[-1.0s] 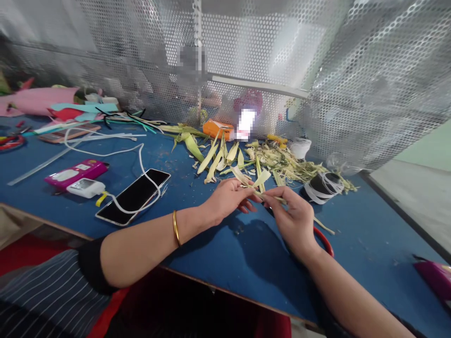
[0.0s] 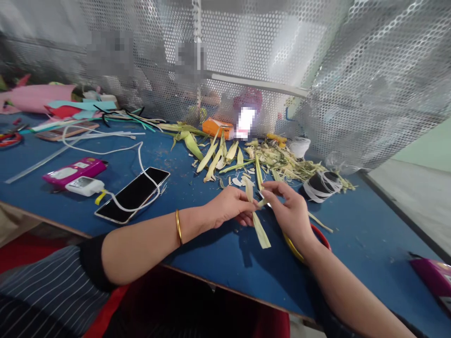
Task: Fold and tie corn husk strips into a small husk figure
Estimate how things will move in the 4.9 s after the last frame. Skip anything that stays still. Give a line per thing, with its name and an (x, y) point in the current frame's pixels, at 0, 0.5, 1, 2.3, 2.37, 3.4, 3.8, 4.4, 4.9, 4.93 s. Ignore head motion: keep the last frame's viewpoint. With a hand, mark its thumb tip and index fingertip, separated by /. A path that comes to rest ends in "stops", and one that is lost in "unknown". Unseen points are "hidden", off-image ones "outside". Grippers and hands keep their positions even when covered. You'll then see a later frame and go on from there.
small tied corn husk figure: (255, 208) (256, 214) (253, 199) (258, 196) (259, 197) (257, 193) (259, 193) (252, 188) (257, 192) (256, 192)
left hand: (260, 206)/(258, 212) (258, 217)/(257, 226) (255, 196)/(255, 207) (262, 192)/(266, 198) (260, 191)/(266, 195) (262, 198)/(256, 208) (265, 202)/(265, 205) (251, 188)/(252, 187) (255, 196)/(252, 191) (255, 197)/(252, 192)
right hand: (262, 191)/(260, 190) (262, 192)/(267, 204) (266, 197)/(264, 200) (265, 193)/(265, 200) (266, 192)/(266, 199) (264, 192)/(267, 201) (261, 191)/(270, 204) (256, 197)/(257, 190) (262, 193)/(259, 197) (261, 193)/(259, 196)

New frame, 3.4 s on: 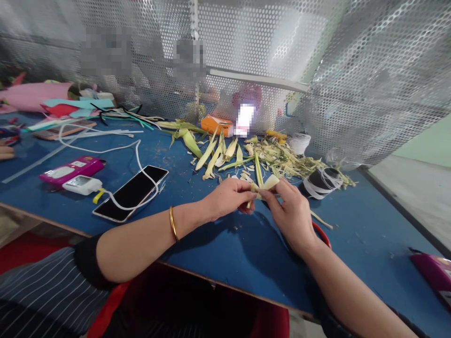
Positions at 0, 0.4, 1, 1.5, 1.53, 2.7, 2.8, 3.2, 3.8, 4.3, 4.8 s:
small tied corn husk figure: (256, 191) (258, 190) (251, 185) (256, 189) (256, 189) (256, 196) (256, 196) (255, 195) (255, 195) (253, 201) (252, 201)
left hand: (261, 196)/(255, 206) (264, 199)/(264, 203) (250, 186)/(251, 184) (254, 194)/(251, 189) (254, 194)/(251, 189) (253, 200)/(252, 195) (254, 200)/(253, 194) (252, 202)/(252, 194) (251, 202)/(257, 198) (254, 209)/(255, 207) (252, 208)/(256, 204)
right hand: (263, 189)/(266, 199) (261, 189)/(270, 202) (255, 195)/(256, 188) (261, 190)/(258, 194) (260, 190)/(259, 193) (256, 196)/(258, 197) (254, 195)/(259, 197) (255, 197)/(258, 199) (256, 196)/(260, 188) (252, 199)/(253, 192) (255, 200)/(256, 203)

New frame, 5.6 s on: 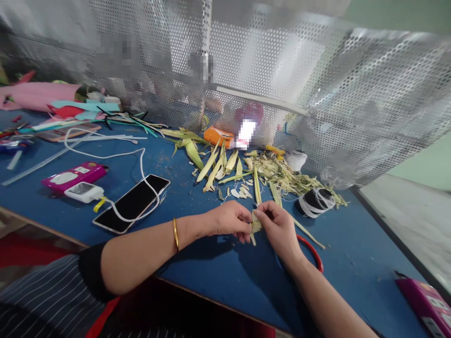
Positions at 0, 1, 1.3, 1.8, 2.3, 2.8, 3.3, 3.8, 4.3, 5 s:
small tied corn husk figure: (255, 224) (255, 213) (254, 211) (252, 205) (249, 206) (248, 204) (248, 205) (255, 222) (257, 229) (254, 213)
left hand: (252, 233)/(253, 236) (257, 218)/(255, 223) (258, 216)/(256, 219) (255, 212)/(249, 216) (256, 208)/(251, 213) (254, 195)/(253, 202) (253, 208)/(254, 203) (256, 225)/(256, 228) (267, 228)/(257, 236) (258, 204)/(257, 221)
right hand: (255, 209)/(258, 216) (261, 204)/(264, 212) (265, 202)/(264, 209) (248, 221)/(240, 215) (254, 228)/(241, 225) (258, 212)/(259, 206) (256, 213)/(258, 224) (257, 211)/(256, 213) (259, 209)/(260, 216) (266, 202)/(259, 205)

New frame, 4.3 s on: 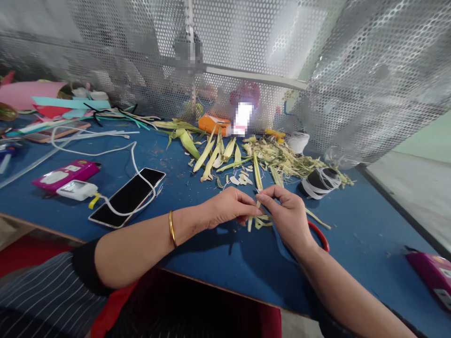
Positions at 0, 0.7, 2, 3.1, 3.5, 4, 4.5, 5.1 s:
small tied corn husk figure: (256, 215) (253, 199) (248, 190) (248, 190) (239, 194) (241, 195) (237, 186) (239, 203)
left hand: (266, 213)/(257, 221) (257, 189)/(256, 207) (252, 192)/(251, 183) (253, 179)/(249, 194) (242, 194)/(243, 194) (246, 195)/(242, 203) (237, 187)/(237, 188) (238, 207)/(239, 208)
right hand: (258, 194)/(259, 201) (264, 186)/(258, 191) (248, 206)/(258, 221) (253, 173)/(256, 187) (247, 176)/(246, 183) (245, 184)/(246, 195) (284, 185)/(283, 189) (283, 187)/(280, 184)

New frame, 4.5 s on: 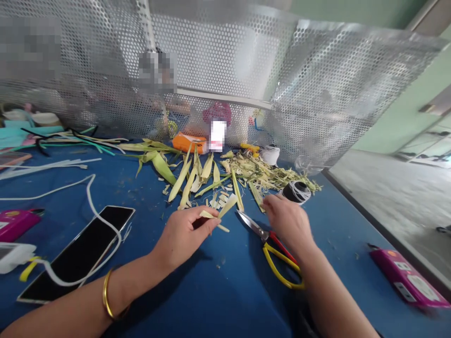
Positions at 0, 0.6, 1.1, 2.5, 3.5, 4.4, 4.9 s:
small tied corn husk figure: (218, 218) (222, 234) (222, 233) (230, 240) (226, 235) (224, 241) (226, 235)
left hand: (217, 220)/(218, 218) (221, 240)/(223, 238) (222, 238)/(222, 237) (225, 243)/(234, 242) (221, 238)/(226, 240) (227, 244)/(223, 254) (225, 237)/(225, 244)
right hand: (264, 204)/(264, 208) (263, 205)/(261, 201) (263, 205)/(256, 205) (253, 207)/(249, 205) (233, 226)/(233, 228) (230, 234)/(229, 240) (234, 228)/(231, 223)

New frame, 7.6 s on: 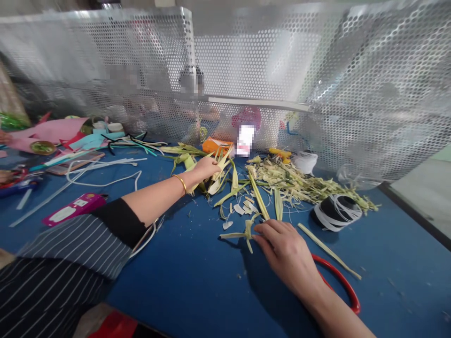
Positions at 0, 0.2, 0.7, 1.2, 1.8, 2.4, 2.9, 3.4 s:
long pale corn husk leaf: hidden (209, 165) (207, 167) (203, 139) (195, 166) (192, 168) stops
broad pale corn husk leaf: hidden (220, 172) (219, 172) (212, 155) (223, 186) (226, 189) stops
right hand: (256, 233)/(254, 235) (256, 234)/(255, 237) (256, 234)/(255, 238) (256, 233)/(255, 238) (255, 234)/(254, 238) (253, 235)/(253, 240) (253, 237)/(256, 243) (285, 216)/(276, 212)

